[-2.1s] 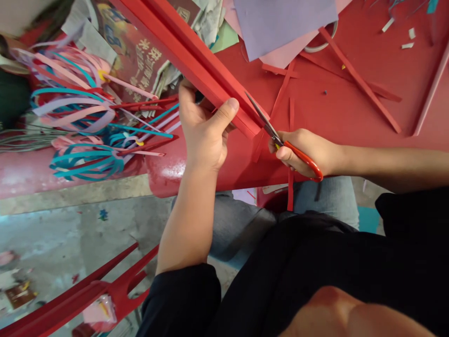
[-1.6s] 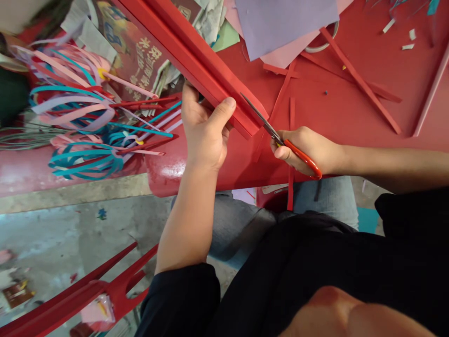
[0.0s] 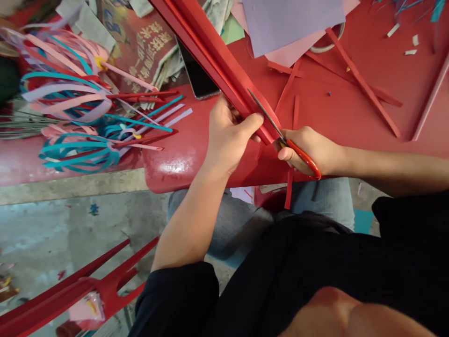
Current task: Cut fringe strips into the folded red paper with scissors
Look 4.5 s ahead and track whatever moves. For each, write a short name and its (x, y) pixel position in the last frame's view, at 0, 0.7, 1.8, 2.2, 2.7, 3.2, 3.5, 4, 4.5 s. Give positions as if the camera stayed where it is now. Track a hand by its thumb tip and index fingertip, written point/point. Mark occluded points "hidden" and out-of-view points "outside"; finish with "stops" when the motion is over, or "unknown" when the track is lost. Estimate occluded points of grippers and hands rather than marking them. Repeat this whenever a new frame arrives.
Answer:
folded red paper: (212, 58) (200, 63) (219, 68) (220, 67) (223, 70) (242, 73) (245, 73) (241, 74) (233, 79)
scissors with red and yellow handles: (283, 139) (280, 142) (288, 146) (286, 142) (285, 140) (291, 141) (292, 137) (290, 134) (284, 139)
left hand: (263, 115)/(249, 105) (237, 99)/(223, 92) (263, 109)/(247, 101) (263, 105)/(244, 101) (265, 106)/(248, 101) (281, 123)/(265, 110) (284, 128)/(271, 115) (281, 126)/(266, 117) (258, 94)/(247, 98)
right hand: (276, 157)/(286, 155) (273, 167)/(283, 156) (288, 176)/(286, 160) (284, 160)/(290, 158) (284, 170)/(286, 159) (291, 169)/(285, 155) (286, 155)/(287, 153) (283, 154)/(293, 153) (275, 157)/(289, 156)

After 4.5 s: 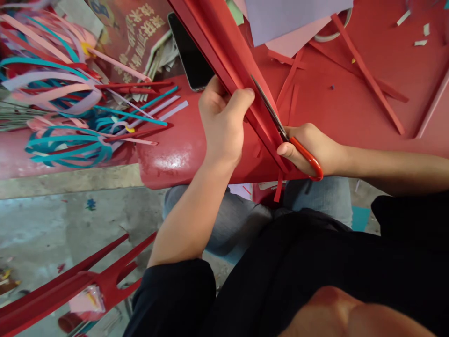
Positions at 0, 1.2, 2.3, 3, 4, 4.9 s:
folded red paper: (230, 67) (245, 74) (241, 77) (243, 76) (262, 87) (260, 98)
scissors with red and yellow handles: (285, 135) (289, 133) (289, 135) (288, 131) (293, 123) (290, 130)
left hand: (257, 85)/(246, 89) (268, 98)/(258, 104) (260, 79)/(250, 89) (259, 79)/(251, 89) (278, 99)/(264, 104) (259, 78)/(252, 86)
right hand: (275, 154)/(289, 153) (283, 151)/(285, 152) (285, 162)/(282, 151) (278, 155)/(281, 152) (285, 147)/(292, 147) (294, 160)/(285, 152)

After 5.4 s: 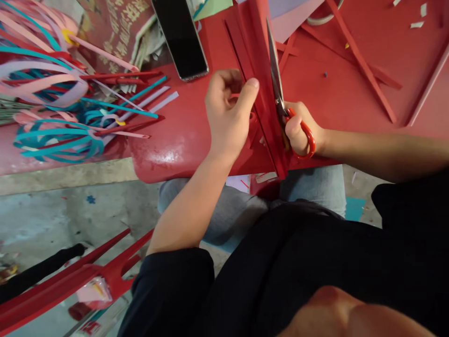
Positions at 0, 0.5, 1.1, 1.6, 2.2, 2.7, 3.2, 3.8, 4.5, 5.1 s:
folded red paper: (261, 84) (256, 88) (259, 90) (262, 94) (259, 93) (269, 106) (261, 106) (256, 118) (259, 102) (291, 166)
scissors with red and yellow handles: (281, 107) (281, 107) (280, 108) (281, 103) (281, 104) (286, 93) (293, 63) (296, 51) (317, 47) (351, 124)
left hand: (252, 76)/(246, 88) (236, 70)/(239, 70) (247, 54)/(250, 58) (256, 56)/(248, 77) (260, 52)/(248, 77) (263, 70)/(249, 84) (259, 59)/(249, 81) (248, 58)/(234, 74) (279, 76)/(257, 85) (317, 167)/(305, 151)

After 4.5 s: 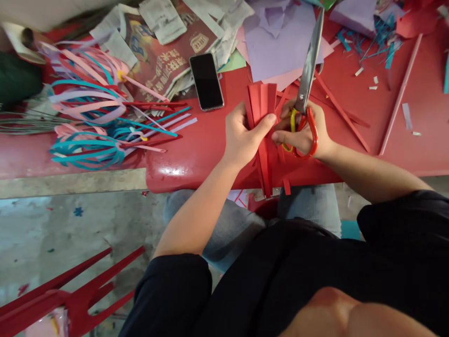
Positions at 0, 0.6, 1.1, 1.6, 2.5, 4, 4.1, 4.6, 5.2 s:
folded red paper: (262, 131) (285, 177) (272, 149) (249, 130) (264, 136) (257, 81) (256, 79) (254, 78) (243, 108)
scissors with red and yellow handles: (302, 101) (325, 149) (326, 121) (296, 83) (301, 106) (306, 115) (305, 112) (298, 92) (283, 99)
left hand: (277, 117)/(262, 119) (303, 177)/(295, 166) (255, 141)/(257, 135) (206, 95)/(229, 97) (263, 134)/(261, 115) (258, 136)/(263, 123) (256, 132)/(260, 121) (260, 131)/(261, 118) (243, 109)/(242, 114)
right hand: (269, 146)/(283, 119) (279, 187)/(290, 164) (274, 161)/(292, 141) (247, 122)/(270, 102) (262, 120)/(268, 102) (268, 128)/(279, 117) (267, 127)/(279, 113) (264, 116)/(279, 99) (255, 131)/(268, 112)

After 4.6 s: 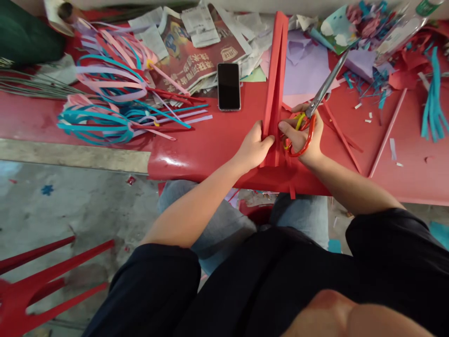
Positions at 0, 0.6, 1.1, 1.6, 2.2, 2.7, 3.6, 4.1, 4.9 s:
folded red paper: (275, 92) (261, 114) (264, 116) (208, 77) (224, 85) (231, 91) (232, 91) (242, 97) (244, 100)
scissors with red and yellow handles: (311, 110) (297, 114) (301, 114) (279, 136) (269, 151) (269, 151) (269, 147) (272, 149) (273, 146)
left hand: (270, 137)/(273, 126) (260, 115)/(259, 119) (269, 137)/(272, 132) (222, 86)/(217, 87) (222, 94)/(218, 85) (244, 99)/(229, 92) (238, 106)/(227, 92) (254, 111)/(240, 95) (261, 124)/(247, 101)
right hand: (279, 124)/(293, 113) (269, 136)/(282, 122) (275, 128)/(285, 119) (274, 147)/(269, 148) (262, 171)/(271, 171) (264, 163)/(269, 168) (262, 157)/(274, 166) (271, 163)/(267, 166) (270, 154)/(279, 167)

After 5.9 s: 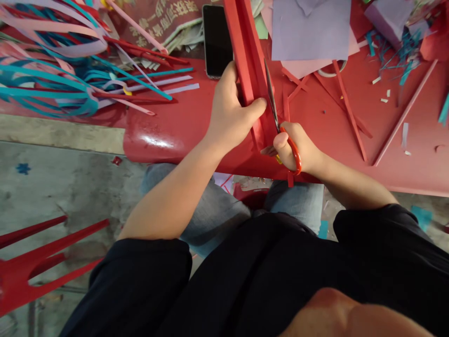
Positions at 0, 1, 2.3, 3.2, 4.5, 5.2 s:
folded red paper: (249, 67) (241, 65) (246, 73) (259, 76) (248, 78) (253, 81)
left hand: (261, 106)/(252, 76) (251, 87)/(247, 73) (253, 98)/(256, 84) (263, 106)/(263, 96) (251, 86)/(248, 79) (260, 94)/(258, 92)

